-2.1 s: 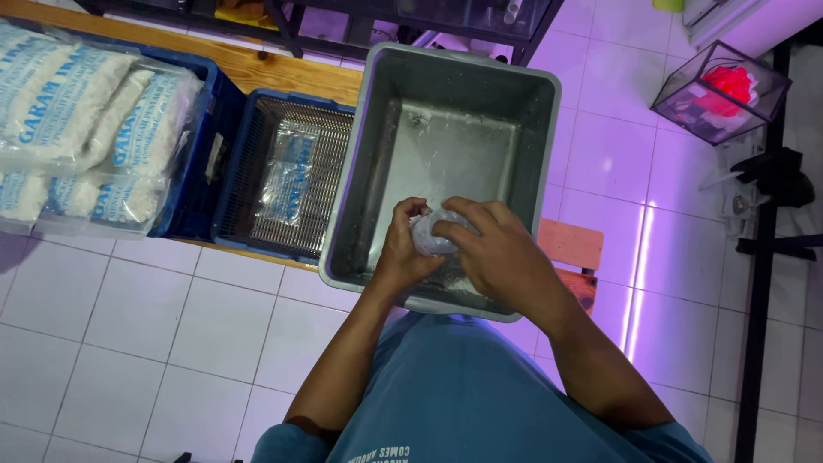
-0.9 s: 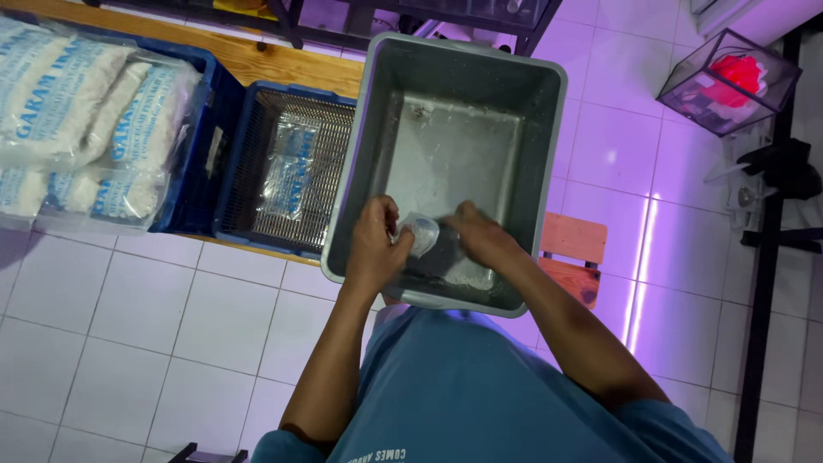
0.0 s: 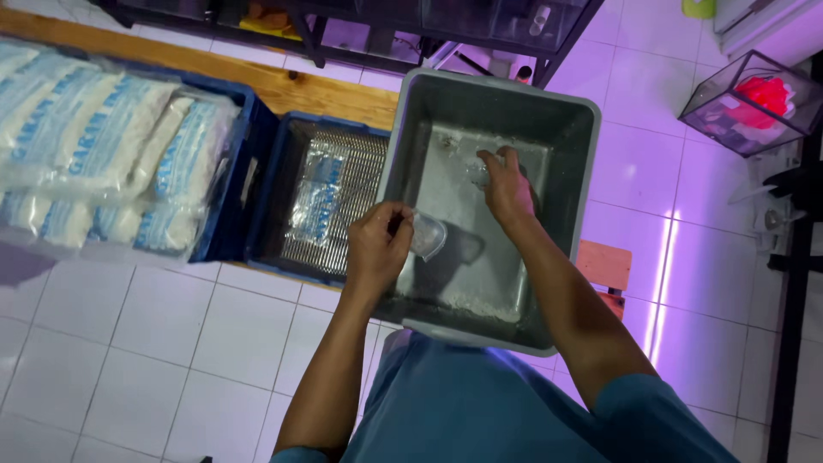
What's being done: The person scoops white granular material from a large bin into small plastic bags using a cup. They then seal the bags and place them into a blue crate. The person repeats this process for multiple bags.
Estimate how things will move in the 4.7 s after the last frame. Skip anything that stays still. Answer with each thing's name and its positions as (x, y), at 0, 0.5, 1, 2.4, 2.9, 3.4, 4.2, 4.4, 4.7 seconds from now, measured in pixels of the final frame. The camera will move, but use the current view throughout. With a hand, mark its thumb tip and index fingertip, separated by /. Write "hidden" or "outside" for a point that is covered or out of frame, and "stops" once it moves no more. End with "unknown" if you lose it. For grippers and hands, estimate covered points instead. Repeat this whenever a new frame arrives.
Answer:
small clear plastic cup: (480, 171) (467, 128) (450, 165) (524, 152) (482, 160) (479, 196) (473, 255) (472, 270) (484, 273)
clear plastic bag with blue print: (426, 235) (426, 198) (417, 198) (431, 201) (447, 187) (432, 236) (437, 262) (447, 264) (459, 267)
left hand: (406, 221)/(407, 216) (406, 189)/(411, 186) (394, 186)/(398, 186) (412, 190)/(414, 188) (427, 177)/(430, 174) (409, 223)/(412, 221) (412, 245)/(416, 242) (421, 246)/(426, 246) (438, 248)/(442, 248)
right hand: (489, 188)/(479, 156) (481, 137)/(462, 120) (467, 173)/(446, 154) (530, 171)/(533, 149) (501, 171)/(484, 145) (452, 261)/(452, 236) (459, 250)/(468, 234) (475, 274)/(471, 266) (500, 279)/(484, 272)

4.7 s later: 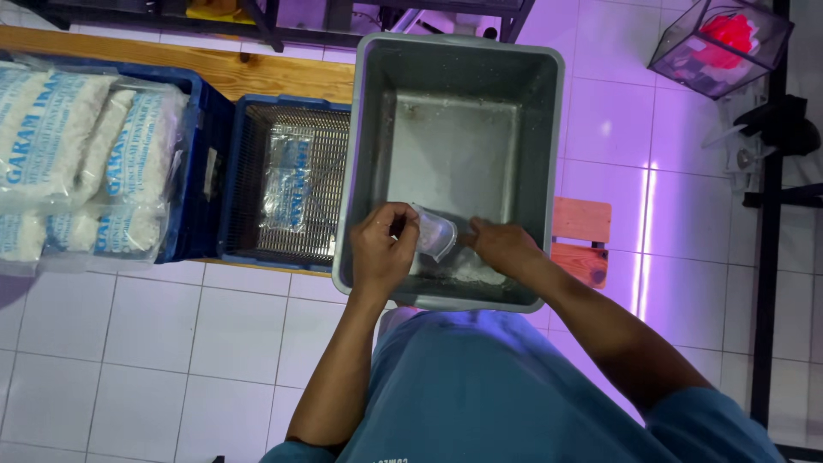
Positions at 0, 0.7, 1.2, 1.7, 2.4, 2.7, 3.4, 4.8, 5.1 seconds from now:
small clear plastic cup: (465, 240) (487, 256) (475, 262) (427, 258) (422, 257) (413, 257) (391, 251) (384, 263) (385, 262)
clear plastic bag with blue print: (435, 234) (455, 242) (413, 228) (379, 207) (377, 210) (368, 202) (365, 193) stops
left hand: (411, 218)/(414, 218) (434, 226)/(438, 225) (388, 218)/(391, 216) (351, 198)/(353, 195) (360, 207)/(374, 192) (351, 199)/(365, 186) (346, 190)/(358, 176) stops
right hand: (482, 245)/(465, 240) (496, 263)/(502, 255) (482, 272)/(484, 248) (431, 269)/(433, 240) (427, 273)/(425, 244) (418, 271)/(423, 243) (402, 266)/(394, 235) (394, 269)/(385, 250) (398, 264)/(385, 246)

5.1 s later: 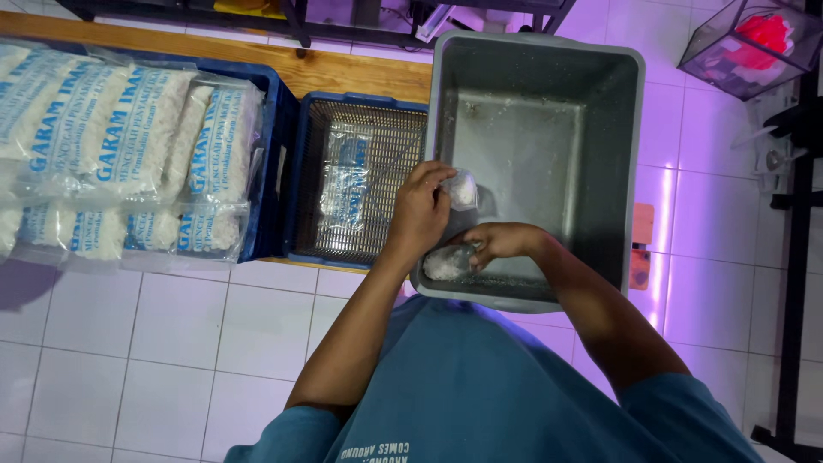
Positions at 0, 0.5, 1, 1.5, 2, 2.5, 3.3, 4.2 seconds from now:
small clear plastic cup: (451, 262) (514, 244) (516, 210) (483, 215) (485, 217) (494, 235) (504, 258) (504, 258)
clear plastic bag with blue print: (460, 190) (472, 215) (468, 222) (463, 223) (461, 232) (464, 226) (480, 220) (484, 212)
left hand: (441, 190)/(455, 174) (454, 209)/(469, 196) (456, 213)/(454, 186) (455, 211)/(445, 186) (451, 212)/(441, 189) (455, 217)/(461, 208) (445, 214)/(457, 216) (464, 202)/(463, 198)
right hand: (468, 264)/(450, 246) (543, 251)/(518, 220) (542, 211)/(531, 180) (477, 232)/(481, 197) (482, 234)/(484, 194) (508, 247)/(498, 215) (516, 221)/(508, 223) (517, 204)/(517, 185)

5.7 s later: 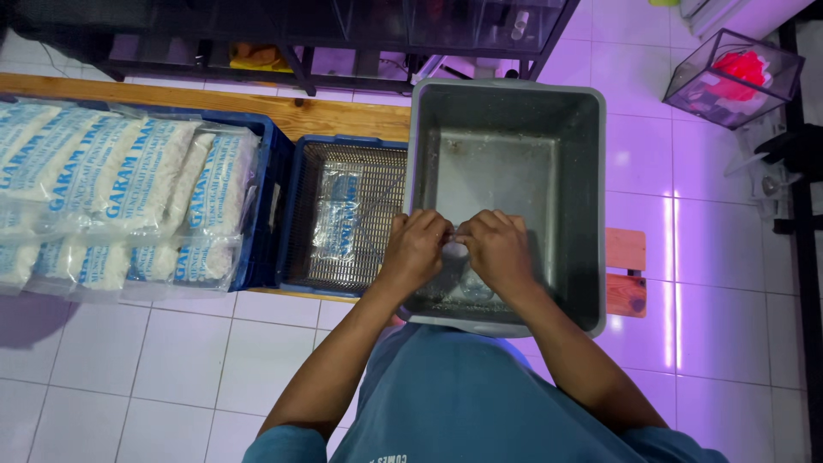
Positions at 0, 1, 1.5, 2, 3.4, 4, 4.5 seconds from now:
clear plastic bag with blue print: (454, 247) (453, 243) (454, 249) (490, 251) (263, 213) (194, 180) (199, 178)
left hand: (438, 241)/(447, 237) (426, 241)/(433, 242) (439, 245)/(447, 242) (472, 243)/(475, 250) (232, 250)/(242, 232) (161, 207)/(188, 222) (193, 250)/(206, 262)
right hand: (457, 236)/(460, 235) (472, 237)/(470, 238) (463, 231)/(465, 245) (513, 225)/(487, 246) (264, 170)/(267, 174) (187, 146)/(227, 127) (206, 153)/(227, 133)

